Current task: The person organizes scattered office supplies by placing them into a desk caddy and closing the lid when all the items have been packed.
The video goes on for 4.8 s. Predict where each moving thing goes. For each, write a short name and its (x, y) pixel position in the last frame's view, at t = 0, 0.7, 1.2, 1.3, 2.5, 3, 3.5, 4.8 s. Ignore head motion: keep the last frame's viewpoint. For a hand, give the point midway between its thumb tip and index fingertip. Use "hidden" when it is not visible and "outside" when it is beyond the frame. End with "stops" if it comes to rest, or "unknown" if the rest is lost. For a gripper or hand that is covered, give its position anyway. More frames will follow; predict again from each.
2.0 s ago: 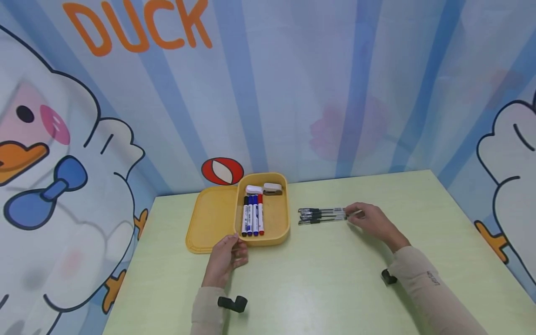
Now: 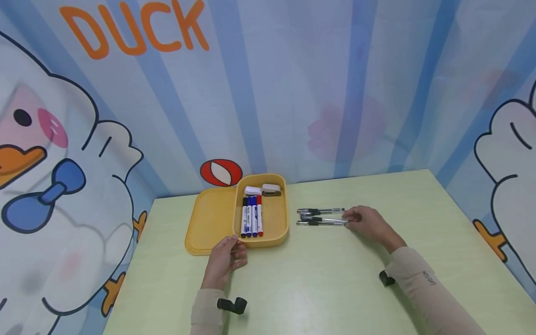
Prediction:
clear gel pen with black cap: (323, 219) (324, 218) (324, 218) (324, 218) (324, 213) (322, 207) (318, 203) (307, 198)
right hand: (338, 216) (339, 215) (339, 214) (339, 213) (343, 206) (340, 201) (336, 199) (323, 197)

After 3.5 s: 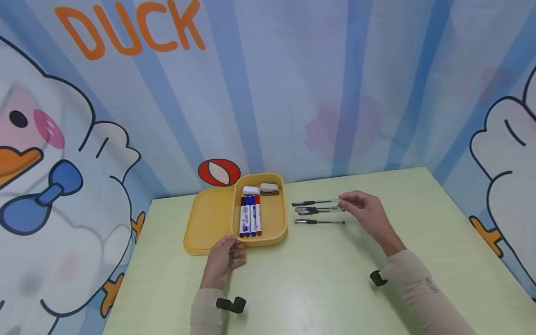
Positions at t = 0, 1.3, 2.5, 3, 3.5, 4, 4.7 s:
clear gel pen with black cap: (316, 202) (305, 197) (280, 194) (273, 197) (267, 205) (264, 212) (264, 214)
right hand: (334, 198) (321, 196) (287, 193) (275, 197) (267, 207) (263, 221) (269, 215)

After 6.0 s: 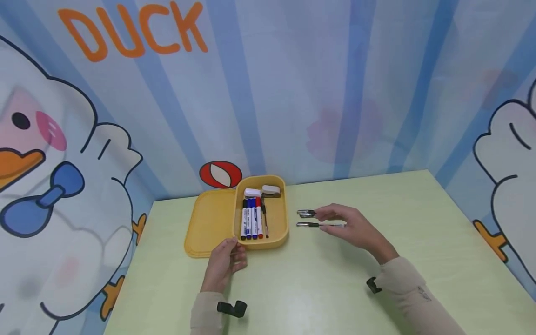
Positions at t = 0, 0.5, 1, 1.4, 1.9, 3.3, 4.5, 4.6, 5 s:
right hand: (313, 217) (331, 221) (337, 223) (336, 221) (333, 220) (332, 220) (336, 219) stops

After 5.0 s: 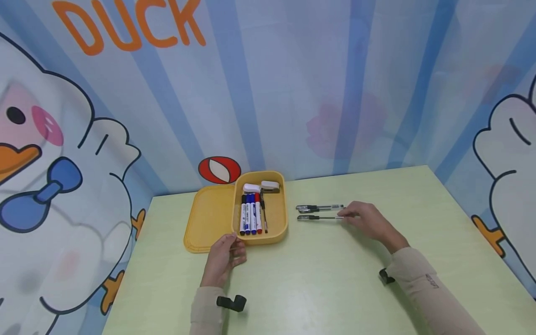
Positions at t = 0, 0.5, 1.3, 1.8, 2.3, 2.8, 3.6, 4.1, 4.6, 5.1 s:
clear gel pen with black cap: (322, 218) (323, 213) (322, 202) (320, 203) (314, 195) (303, 196) (284, 199) (279, 199) (271, 202) (266, 207)
right hand: (335, 213) (335, 206) (335, 202) (334, 201) (327, 200) (315, 200) (287, 198) (280, 198) (271, 207) (266, 218)

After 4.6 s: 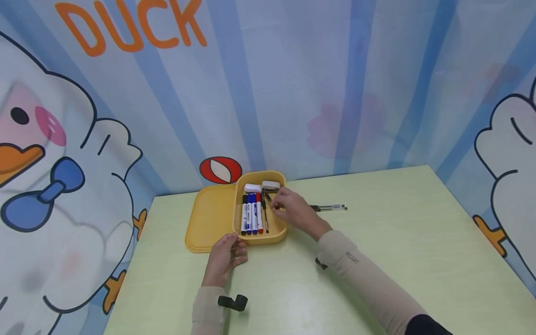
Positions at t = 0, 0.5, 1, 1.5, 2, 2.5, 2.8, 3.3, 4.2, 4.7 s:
clear gel pen with black cap: (272, 202) (267, 207) (274, 210) stops
right hand: (272, 207) (267, 218) (266, 220) (267, 217) (272, 211) (280, 210) (287, 209) (301, 208) (333, 204) (338, 202)

